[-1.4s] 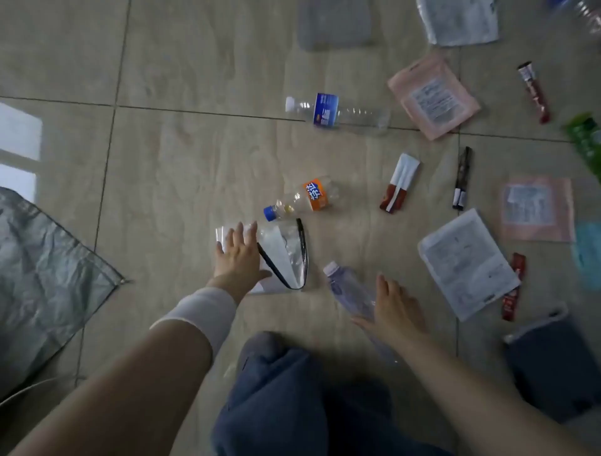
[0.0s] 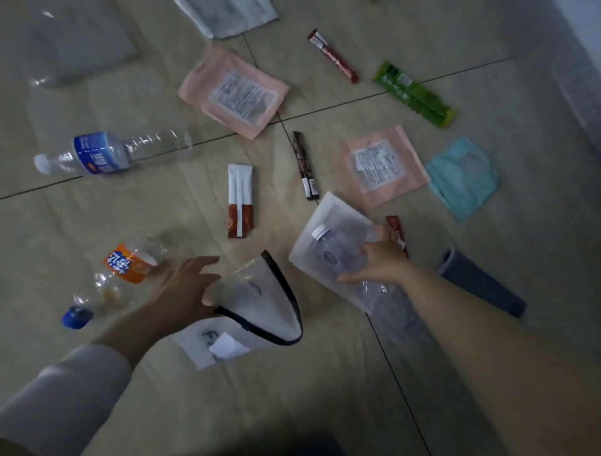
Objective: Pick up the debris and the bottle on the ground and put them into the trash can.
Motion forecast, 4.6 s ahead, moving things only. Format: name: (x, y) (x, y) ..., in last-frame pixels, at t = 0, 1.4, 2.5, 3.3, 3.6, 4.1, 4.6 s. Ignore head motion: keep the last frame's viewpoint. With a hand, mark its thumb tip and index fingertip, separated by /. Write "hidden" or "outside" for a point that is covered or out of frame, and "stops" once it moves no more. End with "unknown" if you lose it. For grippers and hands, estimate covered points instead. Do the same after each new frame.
frosted bag with black zipper: (242, 315) (291, 237) (408, 229) (401, 175) (391, 187) (407, 161) outside
purple-tinted plastic bottle: (357, 268) (442, 308) (474, 298) (499, 173) (472, 173) (514, 174) outside
white printed pouch: (333, 249) (425, 298) (478, 290) (510, 171) (484, 176) (516, 165) outside
white and brown sachet: (240, 200) (271, 201) hidden hidden hidden hidden hidden
dark zip bag: (481, 285) (481, 285) (468, 308) (490, 206) (472, 210) (489, 200) outside
pink pouch with label: (383, 166) (383, 166) (383, 166) (383, 166) (371, 164) (393, 165) outside
teal pouch: (462, 178) (462, 178) (462, 178) (462, 178) (451, 155) (447, 161) (569, 84)
left hand: (226, 311)/(225, 276) (271, 237)/(262, 222) (395, 219)/(388, 220) (394, 160)/(384, 161) (376, 165)/(367, 146) (405, 148)/(384, 145) outside
right hand: (333, 280)/(356, 259) (418, 297)/(447, 291) (463, 311)/(467, 286) (487, 187)/(499, 171) (461, 186)/(470, 160) (494, 164)/(507, 160) outside

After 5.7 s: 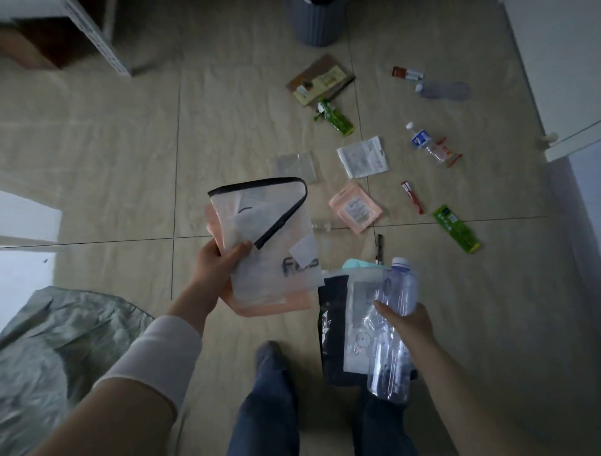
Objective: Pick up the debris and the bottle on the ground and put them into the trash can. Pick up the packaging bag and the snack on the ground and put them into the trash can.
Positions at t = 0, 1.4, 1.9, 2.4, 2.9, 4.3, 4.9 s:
frosted bag with black zipper: (268, 240) (96, 6) outside outside outside hidden hidden
purple-tinted plastic bottle: (394, 329) (194, 120) (234, 32) outside outside hidden hidden
white printed pouch: (364, 320) (175, 112) (219, 26) outside outside hidden hidden
dark zip bag: (343, 327) (150, 118) (193, 29) outside outside hidden hidden
pink pouch with label: (255, 261) (120, 68) outside outside outside hidden hidden
teal pouch: (360, 264) hidden hidden hidden hidden hidden outside
left hand: (251, 241)/(246, 241) (80, 7)/(76, 7) outside outside outside outside (318, 27)/(326, 27)
right hand: (372, 301)/(403, 302) (186, 89)/(202, 116) (234, 6)/(243, 31) outside outside outside (319, 60)/(340, 62)

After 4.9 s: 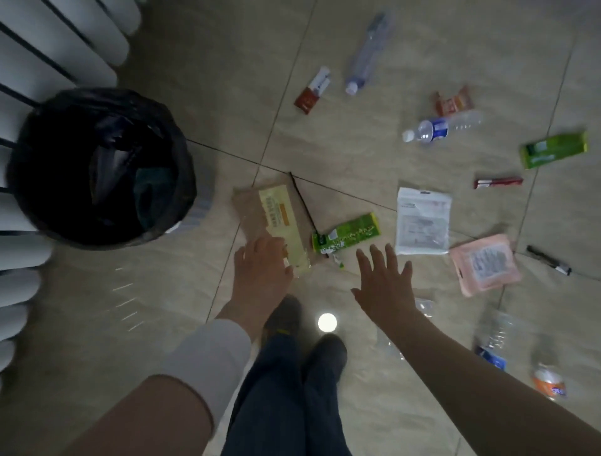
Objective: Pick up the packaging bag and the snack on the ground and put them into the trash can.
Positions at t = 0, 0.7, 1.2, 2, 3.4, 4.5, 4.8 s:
brown and yellow packaging bag: (277, 226) (287, 230) (343, 246) (404, 276) (457, 229) (543, 271) outside
torn green wrapper: (347, 234) (344, 246) (403, 336) (456, 364) (520, 308) (495, 351) outside
clear plastic bag: (406, 329) (406, 329) (406, 329) (427, 333) (493, 291) (478, 340) (527, 443)
pink pouch with label: (485, 264) (485, 264) (485, 264) (485, 264) (500, 287) (491, 338) (531, 453)
clear bottle with blue label: (494, 344) (494, 344) (494, 344) (494, 344) hidden hidden outside
left hand: (288, 263)/(281, 241) (275, 238)/(266, 233) (332, 249)/(324, 241) (397, 269)/(389, 262) (447, 224)/(441, 217) (529, 265)/(538, 261) (599, 345)/outside
right hand: (350, 284)/(360, 245) (341, 248)/(347, 238) (394, 320)/(398, 324) (451, 343)/(458, 344) (521, 288)/(518, 296) (499, 336)/(516, 342) (553, 450)/outside

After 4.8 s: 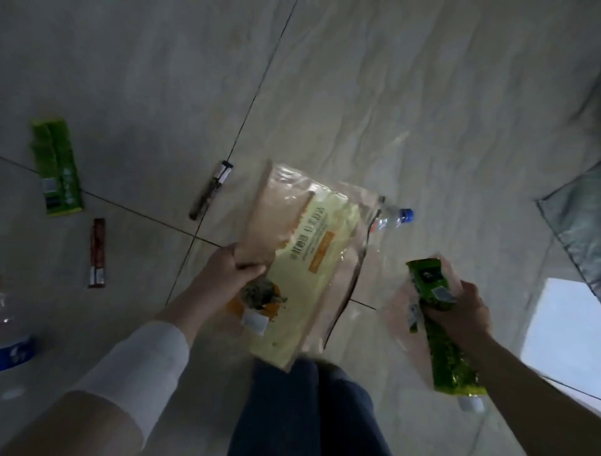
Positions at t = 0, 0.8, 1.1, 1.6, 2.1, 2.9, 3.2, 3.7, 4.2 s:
brown and yellow packaging bag: (305, 263) (413, 236) (395, 225) (272, 353) hidden hidden hidden hidden hidden
torn green wrapper: (443, 327) (484, 287) (474, 286) (473, 339) outside outside hidden hidden hidden
clear plastic bag: (408, 324) (444, 280) (430, 276) (394, 340) outside outside hidden hidden hidden
pink pouch with label: (423, 315) (461, 280) (449, 280) (420, 351) outside hidden hidden hidden hidden
clear bottle with blue label: (465, 390) (476, 334) (462, 341) (454, 454) outside outside hidden hidden hidden
left hand: (270, 265)/(265, 257) (379, 228)/(368, 198) (369, 234)/(354, 218) (272, 312)/(265, 291) outside unknown
right hand: (417, 302)/(450, 284) (465, 271)/(491, 263) (454, 267)/(481, 263) (428, 308)/(445, 300) outside outside unknown

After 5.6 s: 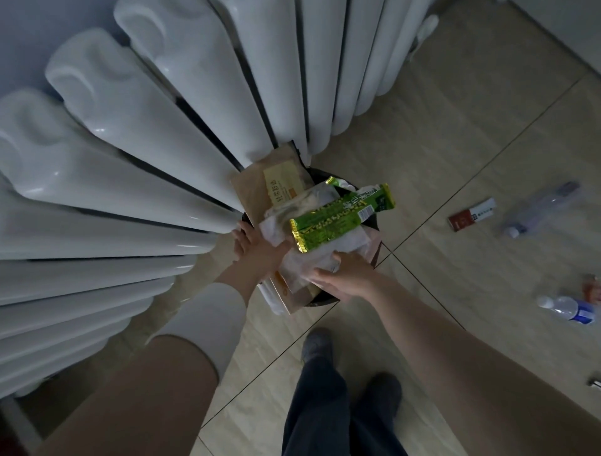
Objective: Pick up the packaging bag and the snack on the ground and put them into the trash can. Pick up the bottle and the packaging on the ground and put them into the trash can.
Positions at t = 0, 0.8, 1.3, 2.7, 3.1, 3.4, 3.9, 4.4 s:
brown and yellow packaging bag: (277, 202) (269, 202) (348, 215) stops
clear plastic bag: (310, 240) (325, 247) stops
pink pouch with label: (343, 254) (339, 272) (398, 274) hidden hidden hidden hidden hidden
white and brown sachet: (471, 214) (471, 214) (471, 214) (471, 214) (470, 218) (518, 218) (542, 221) outside
purple-tinted plastic bottle: (542, 210) (542, 210) (542, 210) (542, 210) (542, 210) (542, 210) (543, 213) outside
clear bottle with blue label: (573, 309) (573, 309) (573, 309) (573, 309) (574, 322) (587, 324) (586, 291) outside
clear and orange snack wrapper: (593, 290) (593, 290) (593, 290) (593, 290) (593, 290) (593, 290) (585, 288) outside
left hand: (290, 236)/(235, 222) (302, 258)/(285, 206) (496, 278)/(517, 219) (540, 220)/(525, 189) (478, 223)/(464, 209) (525, 210)/(526, 215) (549, 223)/(552, 192) outside
right hand: (308, 269)/(333, 251) (346, 255)/(360, 226) (559, 299)/(572, 258) outside (582, 304)/(593, 338) (596, 306)/(600, 325) (588, 277)/outside outside

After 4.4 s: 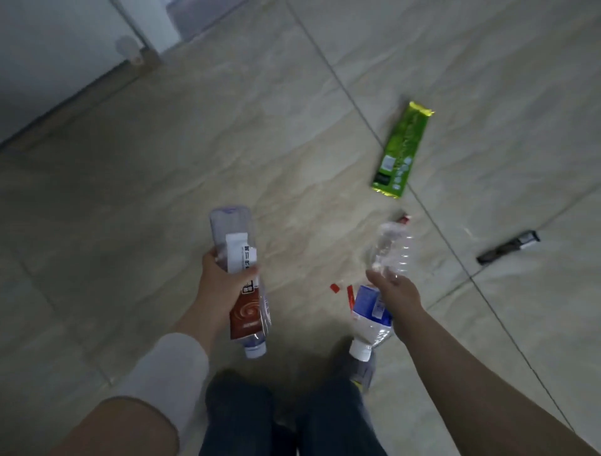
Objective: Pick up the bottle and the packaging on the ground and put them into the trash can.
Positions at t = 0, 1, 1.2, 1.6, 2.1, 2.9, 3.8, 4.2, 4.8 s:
white and brown sachet: (243, 285) (394, 172) (409, 170) (406, 182) (400, 187) (415, 310) hidden hidden outside
purple-tinted plastic bottle: (240, 280) (398, 168) (413, 168) (409, 181) (402, 186) (438, 312) hidden hidden outside
clear bottle with blue label: (380, 290) (470, 278) (507, 265) (487, 252) (502, 251) (565, 247) outside outside outside
clear and orange snack wrapper: (352, 294) (448, 271) (480, 257) (470, 264) (476, 250) (511, 294) outside outside outside
green ice cream wrapper: (402, 149) (402, 149) (402, 149) (401, 134) (398, 153) (367, 201) hidden hidden outside
black stick wrapper: (508, 247) (508, 247) (508, 247) (511, 242) (519, 239) (560, 187) outside outside hidden
left hand: (260, 269)/(235, 255) (417, 171)/(408, 162) (439, 173)/(409, 162) (436, 180)/(401, 160) (426, 183)/(396, 171) (455, 248)/(425, 223) unknown
right hand: (363, 272)/(373, 276) (469, 251)/(480, 264) (504, 246)/(503, 253) (493, 235)/(504, 249) (499, 231)/(500, 243) (563, 210)/(525, 217) outside outside outside

